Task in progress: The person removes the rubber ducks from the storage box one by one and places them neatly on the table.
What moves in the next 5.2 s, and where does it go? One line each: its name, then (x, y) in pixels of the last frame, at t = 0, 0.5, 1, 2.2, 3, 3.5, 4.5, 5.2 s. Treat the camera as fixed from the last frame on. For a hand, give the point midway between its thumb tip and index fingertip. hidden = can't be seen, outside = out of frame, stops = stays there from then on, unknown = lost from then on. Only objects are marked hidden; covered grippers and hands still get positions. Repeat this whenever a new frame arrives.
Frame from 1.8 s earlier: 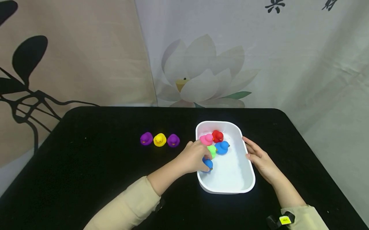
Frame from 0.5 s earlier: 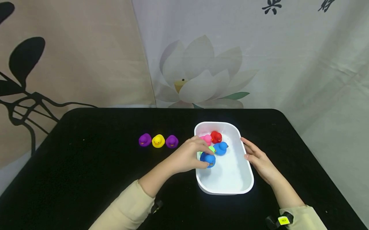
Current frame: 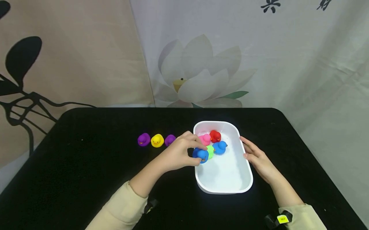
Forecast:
blue rubber duck: (201, 155) (188, 150) (169, 148) (143, 137) (131, 136) (129, 138) stops
left hand: (200, 155) (188, 150) (169, 147) (139, 135) (128, 134) (126, 135) (127, 136) (131, 128)

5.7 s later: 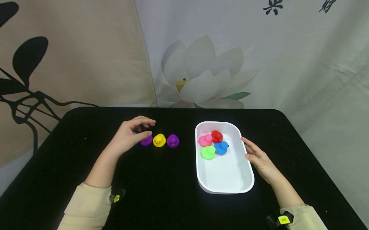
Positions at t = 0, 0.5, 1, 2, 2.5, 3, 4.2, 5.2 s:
green rubber duck: (208, 153) (208, 153) (208, 153) (208, 153) (209, 152) (209, 152) (210, 144) (184, 145)
left hand: (150, 127) (172, 136) (194, 146) (210, 149) (210, 149) (209, 149) (208, 142) (183, 145)

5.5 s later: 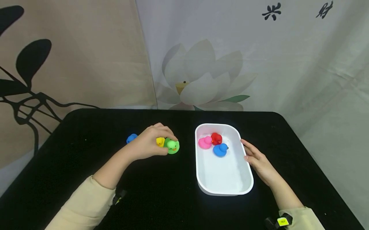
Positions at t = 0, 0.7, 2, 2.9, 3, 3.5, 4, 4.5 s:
green rubber duck: (172, 146) (149, 140) (121, 135) (119, 140) stops
left hand: (170, 146) (146, 140) (117, 134) (116, 137) (116, 137) (117, 138) (118, 128) (138, 125)

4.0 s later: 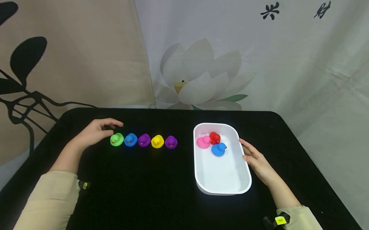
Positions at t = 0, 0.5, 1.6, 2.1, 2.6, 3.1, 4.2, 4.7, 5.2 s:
left hand: (115, 128) (136, 124) (196, 137) (216, 143) (220, 142) (222, 144) (224, 148) (225, 146) (225, 145)

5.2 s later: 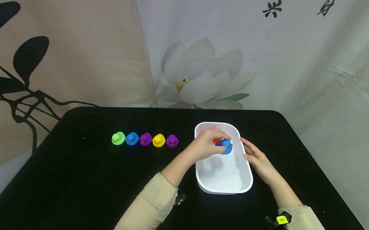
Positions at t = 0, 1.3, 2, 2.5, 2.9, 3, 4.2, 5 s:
blue rubber duck: (225, 147) (190, 156) (160, 149) (139, 145) (125, 141) (123, 141) (104, 136) (103, 138)
left hand: (226, 144) (191, 156) (158, 151) (137, 146) (123, 142) (121, 142) (101, 137) (100, 139)

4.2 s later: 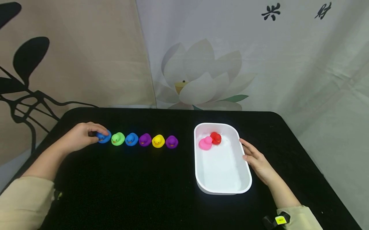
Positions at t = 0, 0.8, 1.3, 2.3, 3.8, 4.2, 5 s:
left hand: (101, 138) (100, 140) (101, 140) (98, 129) (181, 135) (196, 139) (205, 136)

